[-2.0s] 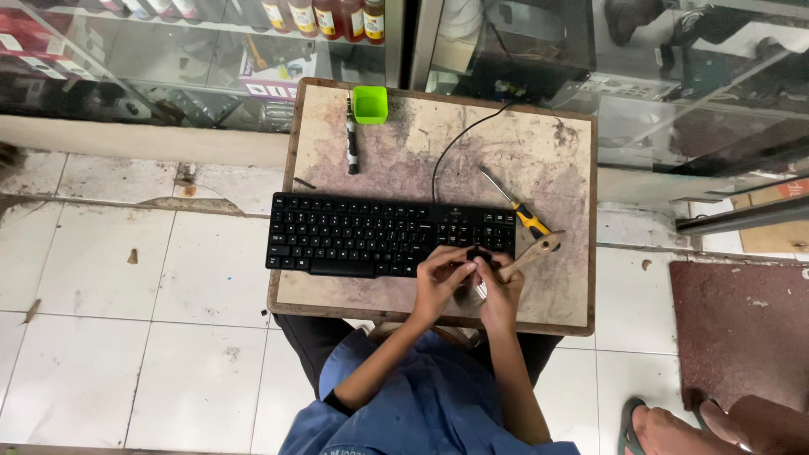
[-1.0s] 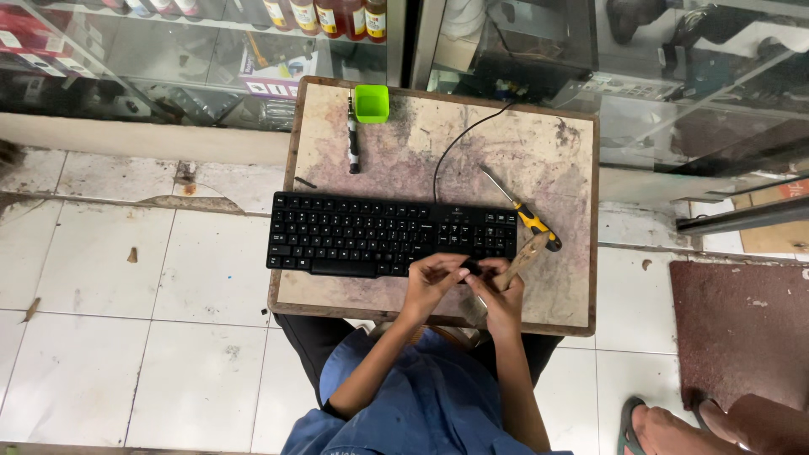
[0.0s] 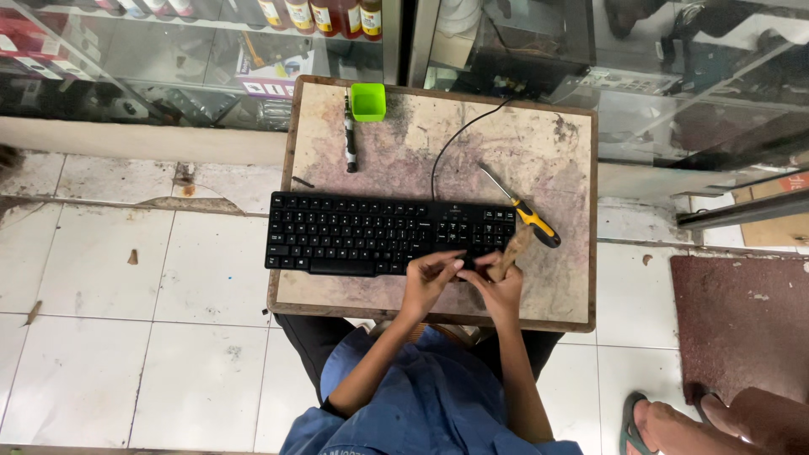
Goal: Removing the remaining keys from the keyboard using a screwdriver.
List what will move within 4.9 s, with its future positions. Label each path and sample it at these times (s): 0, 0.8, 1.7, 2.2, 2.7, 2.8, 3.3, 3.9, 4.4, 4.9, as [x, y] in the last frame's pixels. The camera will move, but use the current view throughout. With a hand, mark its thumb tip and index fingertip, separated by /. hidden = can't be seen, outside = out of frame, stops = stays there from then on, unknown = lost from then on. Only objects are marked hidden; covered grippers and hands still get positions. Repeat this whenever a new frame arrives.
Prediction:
wooden-handled paintbrush: [503, 263] [508, 282] [524, 308] [526, 318] [518, 331] [520, 333] [536, 314] [559, 299] [569, 305] [525, 286]
small black keycap: [464, 259] [452, 265] [455, 283] [462, 295] [463, 296] [463, 297] hidden hidden hidden hidden
left hand: [465, 270]/[464, 257] [462, 274]/[458, 267] [463, 296]/[466, 287] [468, 307]/[466, 303] [470, 307]/[470, 299] [468, 307]/[470, 298] [463, 314]/[470, 275] [420, 250]/[417, 226] [466, 266]/[465, 257] [464, 278]/[461, 260]
right hand: [460, 278]/[477, 271] [493, 268]/[482, 286] [519, 288]/[505, 303] [519, 298]/[504, 315] [512, 310]/[495, 330] [516, 316]/[500, 333] [522, 299]/[509, 316] [549, 281]/[534, 298] [563, 287]/[546, 302] [515, 274]/[495, 268]

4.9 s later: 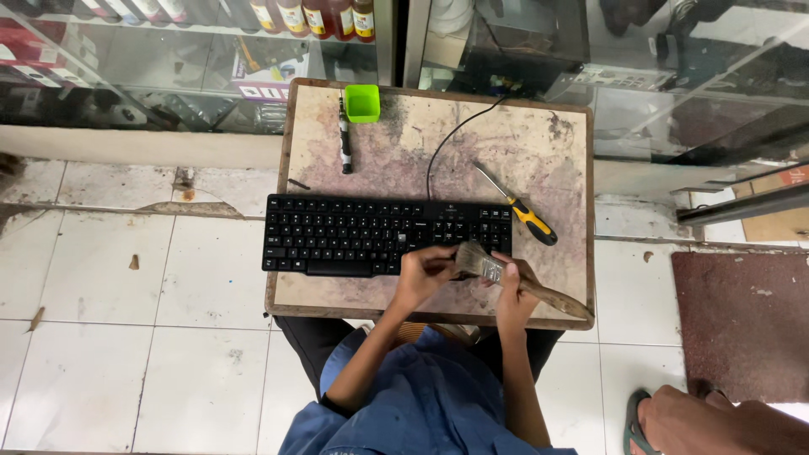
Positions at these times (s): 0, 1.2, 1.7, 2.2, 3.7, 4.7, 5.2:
wooden-handled paintbrush: [521, 282] [521, 301] [516, 270] [454, 249] [447, 250] [460, 229] [456, 231]
left hand: [461, 276]/[458, 258] [446, 260]/[450, 253] [450, 287]/[442, 238] [437, 235]/[437, 227] [445, 246]/[435, 218] [435, 326]/[416, 303] unknown
right hand: [510, 270]/[491, 265] [514, 285]/[506, 273] [499, 255]/[490, 263] [443, 230]/[452, 215] [442, 233]/[438, 220] [473, 241]/[448, 209] [466, 235]/[447, 208]

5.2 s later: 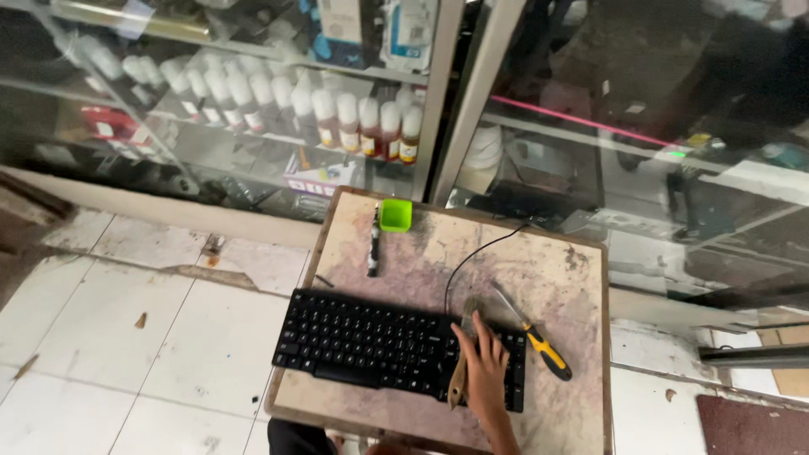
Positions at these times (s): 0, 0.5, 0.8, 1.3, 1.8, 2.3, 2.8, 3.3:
wooden-handled paintbrush: [463, 358] [468, 359] [468, 365] [463, 371] [458, 376] [453, 382] [439, 390] [439, 384]

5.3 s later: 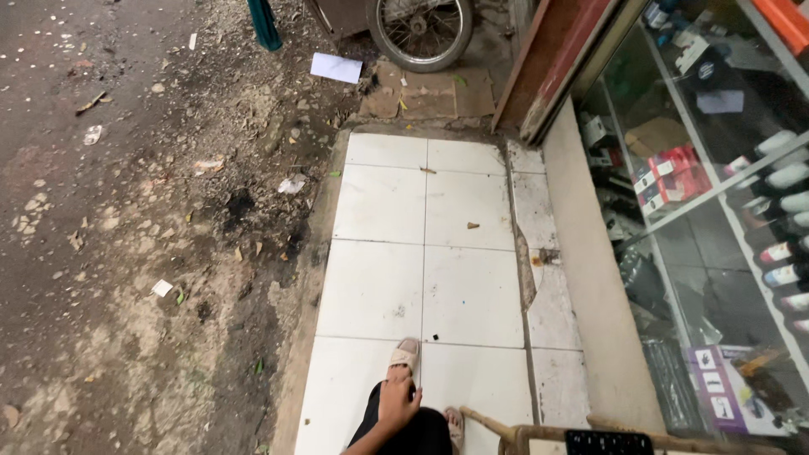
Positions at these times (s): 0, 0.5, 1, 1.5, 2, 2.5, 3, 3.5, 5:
left hand: [423, 392]/[414, 389] [405, 395]/[403, 394] [419, 350]/[413, 349] [422, 342]/[419, 332] [418, 342]/[420, 330] [419, 345]/[419, 337] [429, 345]/[427, 337] [460, 403]/[457, 397] [550, 376]/[553, 358]

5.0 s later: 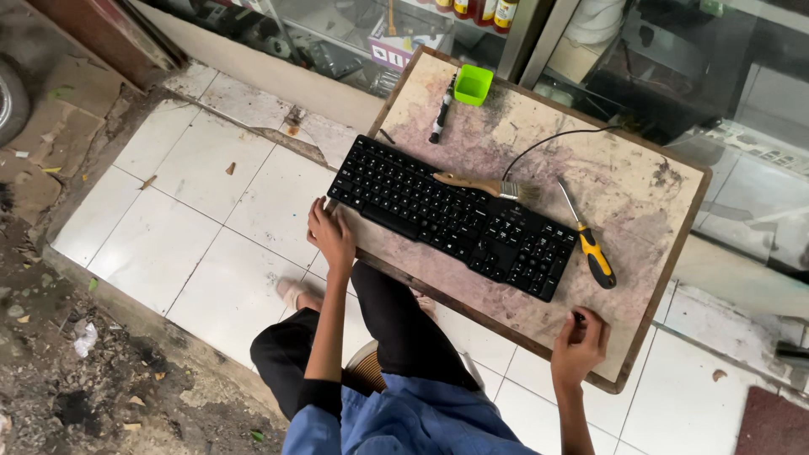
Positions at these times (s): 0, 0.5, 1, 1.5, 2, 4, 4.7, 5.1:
round stool with woven brown seat: [367, 367] [367, 367] [367, 367] [367, 367] [367, 367] [451, 343] [447, 333] [439, 341]
left hand: [339, 221]/[327, 208] [330, 219]/[324, 218] [330, 219]/[321, 218] [333, 219]/[324, 216] [335, 220]/[325, 214] [433, 312]/[428, 300] [433, 310]/[427, 302] [430, 323]/[431, 315]
right hand: [575, 319]/[579, 316] [567, 324]/[569, 319] [567, 319]/[571, 313] [570, 320]/[574, 315] [572, 324]/[575, 319] [496, 351]/[498, 353] [463, 336]/[474, 336] [440, 367]/[445, 354]

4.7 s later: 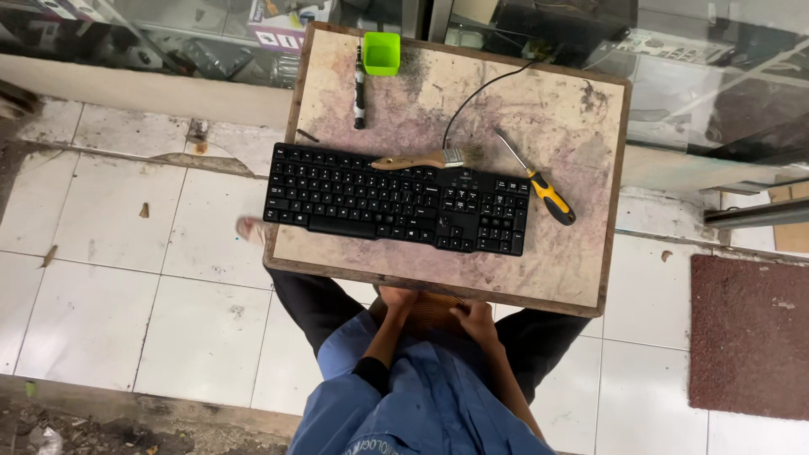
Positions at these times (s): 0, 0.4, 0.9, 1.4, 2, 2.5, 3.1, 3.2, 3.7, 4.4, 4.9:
small black keycap: hidden [442, 345] [484, 238] [493, 240] [455, 284] [454, 285] [482, 230] [481, 232] [483, 250] [482, 232] [483, 233]
left hand: [411, 296]/[403, 289] [413, 309]/[411, 300] [421, 269]/[423, 283] [436, 270]/[437, 276] [458, 287]/[459, 278] [459, 290]/[454, 282] [461, 289]/[452, 281] stops
right hand: [448, 312]/[457, 307] [439, 356]/[439, 342] [486, 248]/[489, 235] [498, 243]/[493, 238] [462, 290]/[455, 288] [452, 294]/[454, 280] [481, 240]/[484, 230] [481, 242]/[484, 232] [484, 260]/[490, 259] [480, 242]/[482, 234] [485, 243]/[483, 236]

